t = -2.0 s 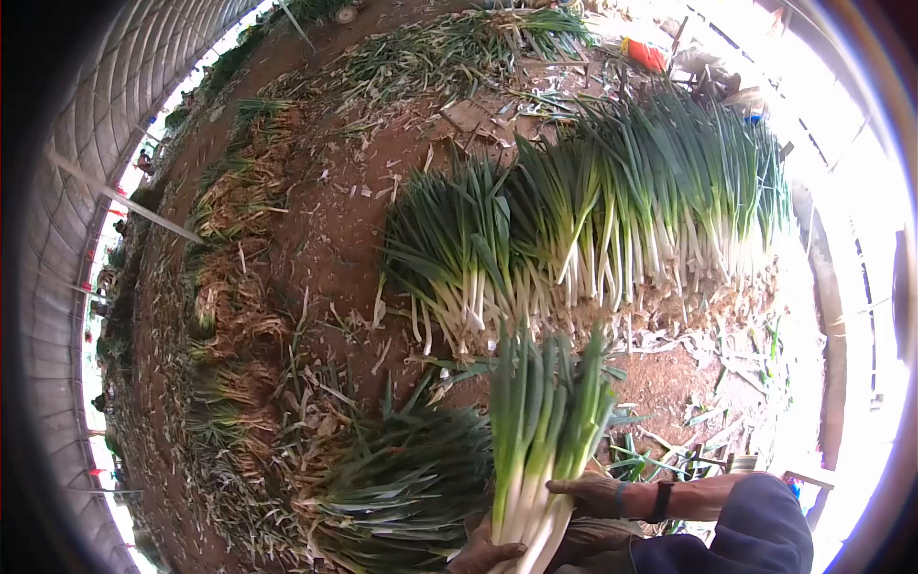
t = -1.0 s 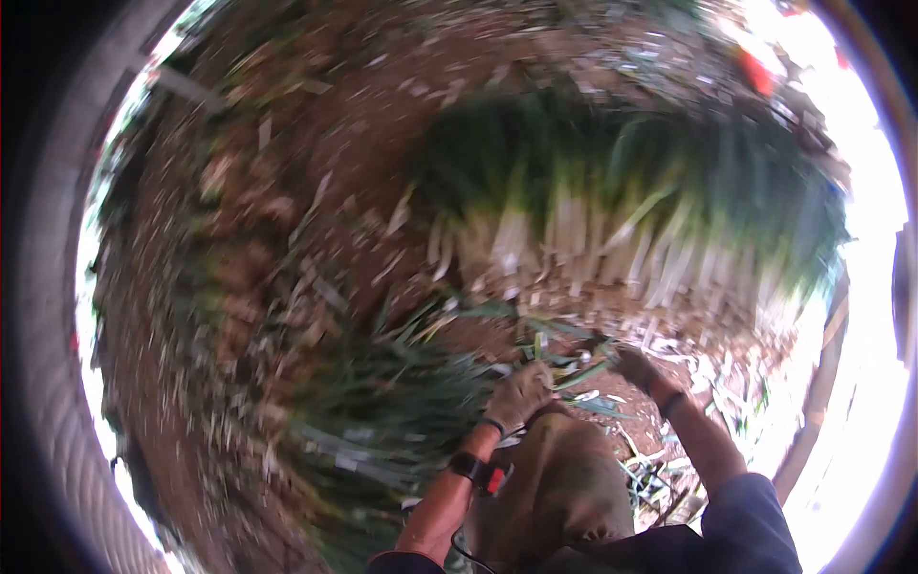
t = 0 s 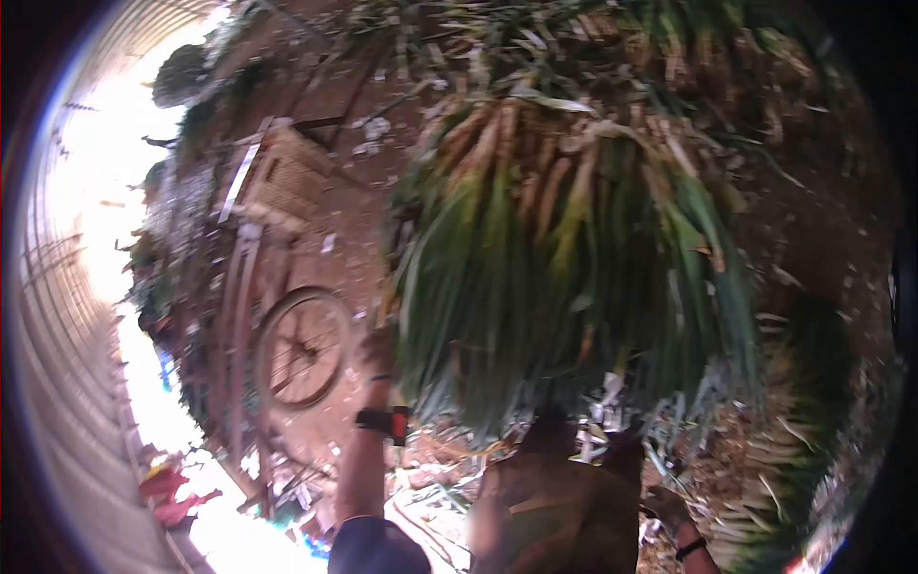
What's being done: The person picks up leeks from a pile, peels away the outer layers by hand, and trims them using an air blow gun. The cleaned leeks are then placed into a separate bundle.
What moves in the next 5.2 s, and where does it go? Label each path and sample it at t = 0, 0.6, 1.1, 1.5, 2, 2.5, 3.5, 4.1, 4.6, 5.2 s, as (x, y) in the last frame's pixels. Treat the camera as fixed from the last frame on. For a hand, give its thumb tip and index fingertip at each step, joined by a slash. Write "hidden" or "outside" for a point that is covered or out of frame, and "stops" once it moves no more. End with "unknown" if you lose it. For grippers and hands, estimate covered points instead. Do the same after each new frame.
air blow gun: hidden (388, 218) (638, 361) (673, 328) (648, 327) (645, 314) (661, 362) (668, 366) (645, 267) (482, 256)
leek: hidden (705, 224) (705, 224) (705, 224) (703, 215) (673, 266) (676, 348) (656, 351) (656, 357) (494, 256)
left hand: (385, 330)/(378, 327) (361, 293)/(358, 291) (629, 486)/(628, 442) (686, 398)/(648, 343) (663, 380)/(630, 343) (658, 377)/(631, 335) (663, 418)/(643, 382) (674, 416)/(655, 378) (649, 295)/(640, 289) (511, 313)/(473, 274)
right hand: (644, 501)/(648, 489) (618, 445)/(625, 427) (616, 409)/(607, 411) (683, 381)/(669, 396) (703, 218)/(716, 214) (682, 287)/(699, 251) (713, 332)/(689, 347) (671, 353)/(675, 328) (665, 354)/(673, 324) (535, 236)/(549, 206)

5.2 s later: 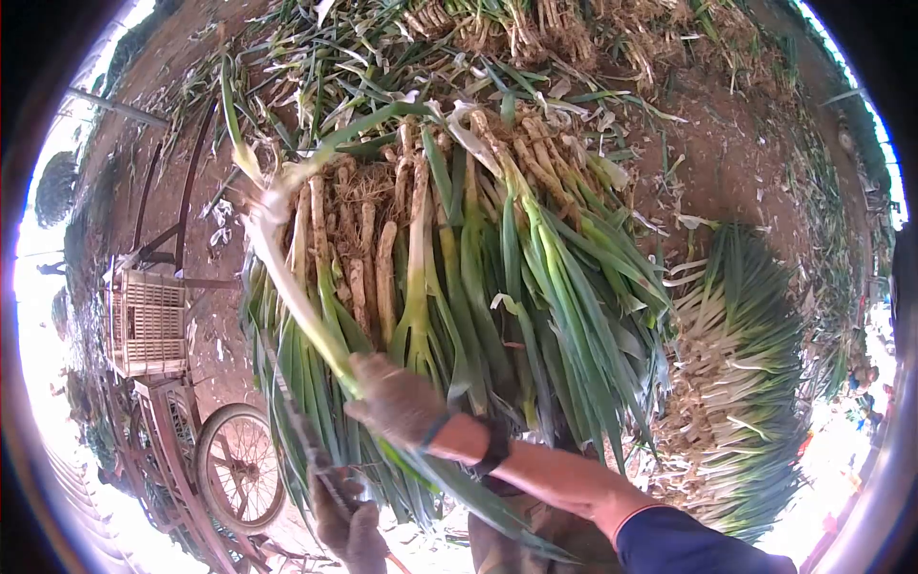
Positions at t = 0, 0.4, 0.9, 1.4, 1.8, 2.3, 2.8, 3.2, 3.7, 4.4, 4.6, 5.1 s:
air blow gun: (313, 448) (495, 394) (611, 425) (603, 340) (573, 340) (552, 347) (473, 364) (390, 378) (410, 380) (563, 395) (565, 391) (581, 382)
leek: (349, 373) (380, 320) stops
leek: (539, 225) (553, 231) (608, 358) (611, 379) (602, 379) (588, 384) (399, 371) (328, 307) stops
loose leek leaf: hidden hidden hidden hidden hidden hidden (553, 374) (565, 303) (443, 218) (431, 237) stops
leek: hidden hidden hidden hidden hidden hidden hidden (537, 240) (537, 240) (589, 350) (592, 387) (601, 378)
left hand: (364, 505)/(315, 465) (521, 467)/(479, 425) (626, 469)/(593, 436) (625, 380)/(590, 361) (601, 387)/(563, 371) (570, 393)/(531, 367) (441, 473)/(413, 432) (428, 447)/(378, 404) (451, 448)/(399, 408) (582, 458)/(543, 420) (582, 442)/(547, 408) (601, 437)/(563, 402)
right hand: (361, 391)/(366, 344) (558, 266)/(569, 243) (626, 397)/(632, 373) (636, 412)/(637, 382) (629, 411)/(629, 382) (605, 428)/(606, 394) (394, 438)/(411, 342) (554, 299)/(553, 257) (547, 126)/(518, 96) (594, 375)/(592, 336) (600, 412)/(595, 374) (619, 396)/(606, 391)

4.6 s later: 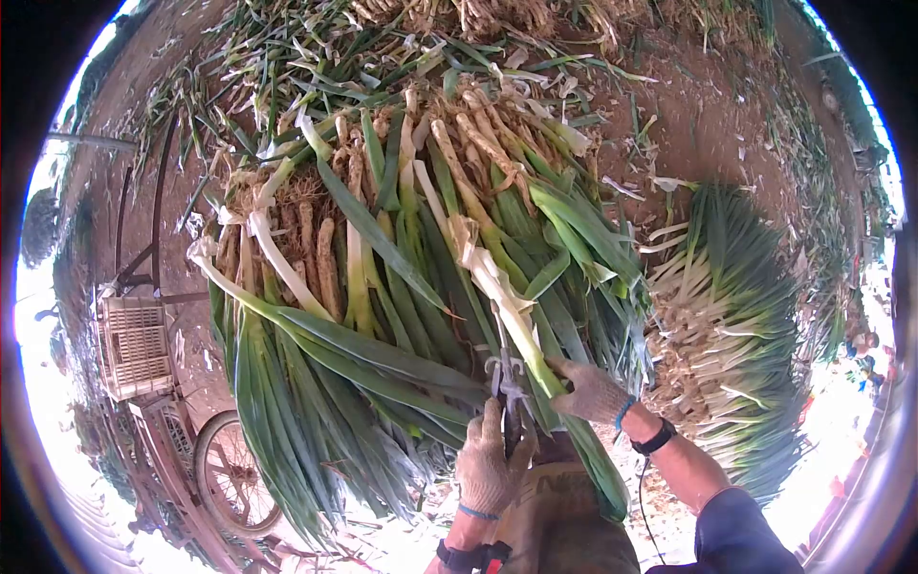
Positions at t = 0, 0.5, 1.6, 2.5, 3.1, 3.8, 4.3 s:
air blow gun: (508, 383) (518, 375) (466, 324) (428, 359) (405, 381) (504, 412) (565, 410)
leek: (544, 375) (559, 363) (562, 377) (279, 468) (315, 377) stops
leek: hidden hidden hidden hidden (547, 210) (520, 294) (544, 322)
left hand: (530, 438)/(489, 402) (542, 437)/(500, 397) (483, 378)/(457, 353) (288, 483)/(257, 457) (441, 455)/(393, 410) (546, 469)/(487, 439) (589, 461)/(549, 431)
right hand: (554, 403)/(549, 359) (577, 384)/(564, 377) (566, 404)/(562, 360) (278, 503)/(226, 423) (559, 229)/(563, 213) (545, 320)/(544, 282) (565, 336)/(571, 332)

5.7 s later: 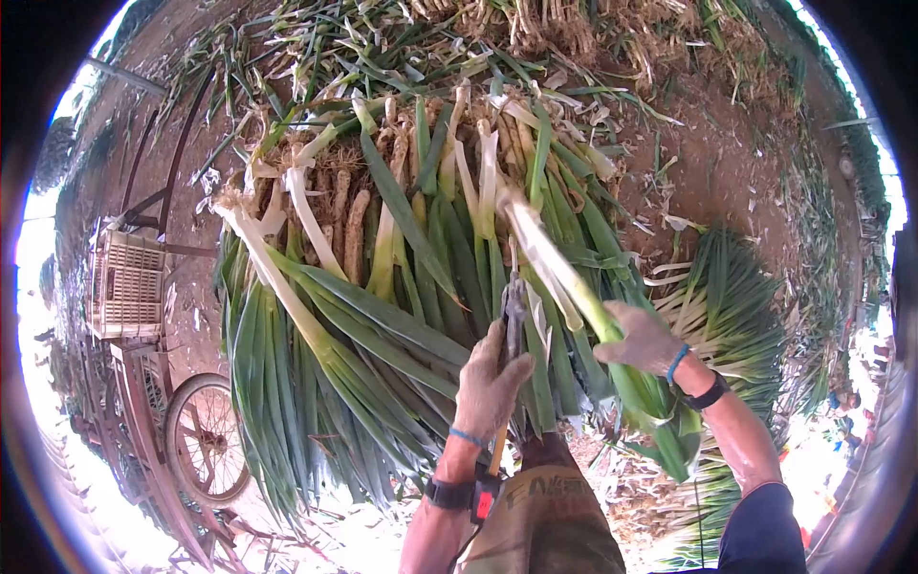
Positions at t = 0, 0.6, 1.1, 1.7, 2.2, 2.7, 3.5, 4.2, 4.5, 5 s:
air blow gun: (514, 306) (271, 376) (326, 350) (461, 354) (582, 434) (584, 337) (544, 348) (325, 323) (451, 318) (474, 332)
leek: (602, 324) (372, 286) stops
loose leek leaf: (493, 265) (475, 237) (367, 137) hidden hidden hidden hidden hidden hidden hidden
leek: hidden hidden (447, 206) (539, 276) (578, 369) (594, 379) (605, 360) (325, 346) stops
leek: hidden hidden hidden hidden hidden hidden hidden (534, 160) (536, 171) (535, 235)
left hand: (528, 361)/(501, 326) (312, 423)/(266, 390) (367, 423)/(319, 377) (488, 437)/(438, 382) (594, 486)/(569, 452) (594, 379)/(568, 363) (547, 402)/(529, 364) (373, 408)/(317, 353) (475, 404)/(431, 341) (493, 409)/(452, 349)
right hand: (599, 352)/(603, 316) (427, 272)/(465, 236) (390, 30)/(379, 44) (541, 324)/(560, 285) (591, 418)/(609, 366) (619, 427)/(620, 374) (652, 424)/(622, 362) (505, 248)/(511, 232) (533, 189)/(545, 170) (530, 264)/(554, 255)

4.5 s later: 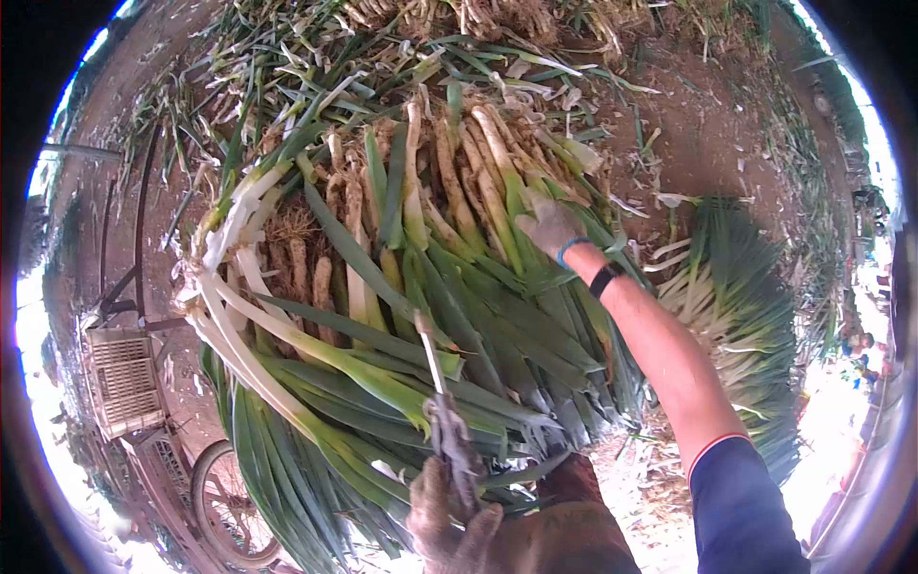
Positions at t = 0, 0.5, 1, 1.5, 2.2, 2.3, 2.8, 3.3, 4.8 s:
air blow gun: (449, 423) (478, 431) (480, 464) (599, 489) (589, 503) (592, 503) (546, 386) (535, 404) (584, 447)
leek: (519, 198) (529, 285) (568, 377) (598, 415) (581, 431) (579, 430) (551, 426) (558, 426) (317, 410)
left hand: (492, 509)/(432, 457) (512, 507)/(457, 458) (536, 532)/(471, 499) (622, 538)/(582, 510) (601, 551)/(576, 524) (603, 550)/(578, 522) (566, 434)/(535, 403) (555, 457)/(523, 422) (606, 513)/(563, 476)
right hand: (518, 217)/(528, 190) (528, 312)/(554, 292) (557, 404)/(578, 375) (610, 435)/(609, 414) (598, 427)/(582, 430) (596, 422)/(576, 432) (572, 435)/(586, 421) (562, 465)/(569, 437) (618, 459)/(628, 419)

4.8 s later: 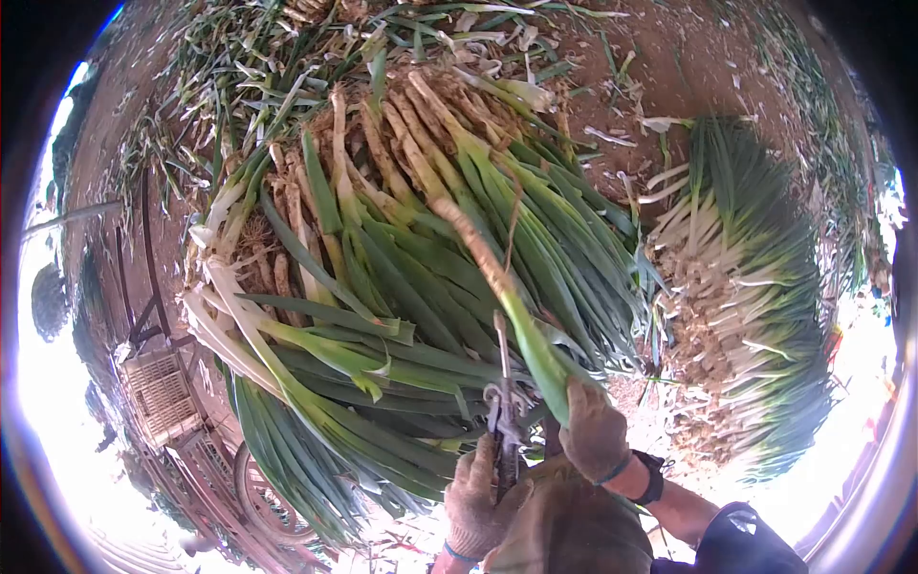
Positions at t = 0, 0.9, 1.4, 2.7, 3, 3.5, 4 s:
air blow gun: (506, 409) (550, 424) (488, 313) (484, 302) (488, 368) (237, 533) (414, 400)
leek: (529, 337) (542, 339) (532, 325) (549, 304) (551, 319) (247, 417) (266, 387)
leek: hidden hidden hidden hidden hidden (442, 171) (470, 165)
left hand: (531, 482)/(484, 439) (568, 473)/(531, 437) (507, 360)/(488, 350) (506, 352)/(467, 321) (502, 425)/(482, 396) (276, 526)/(235, 513) (459, 472)/(399, 428)
right hand: (571, 420)/(575, 376) (583, 424)/(571, 379) (564, 401)/(573, 360) (543, 350)/(544, 280) (553, 364)/(549, 309) (267, 463)/(248, 407) (489, 204)/(504, 171)

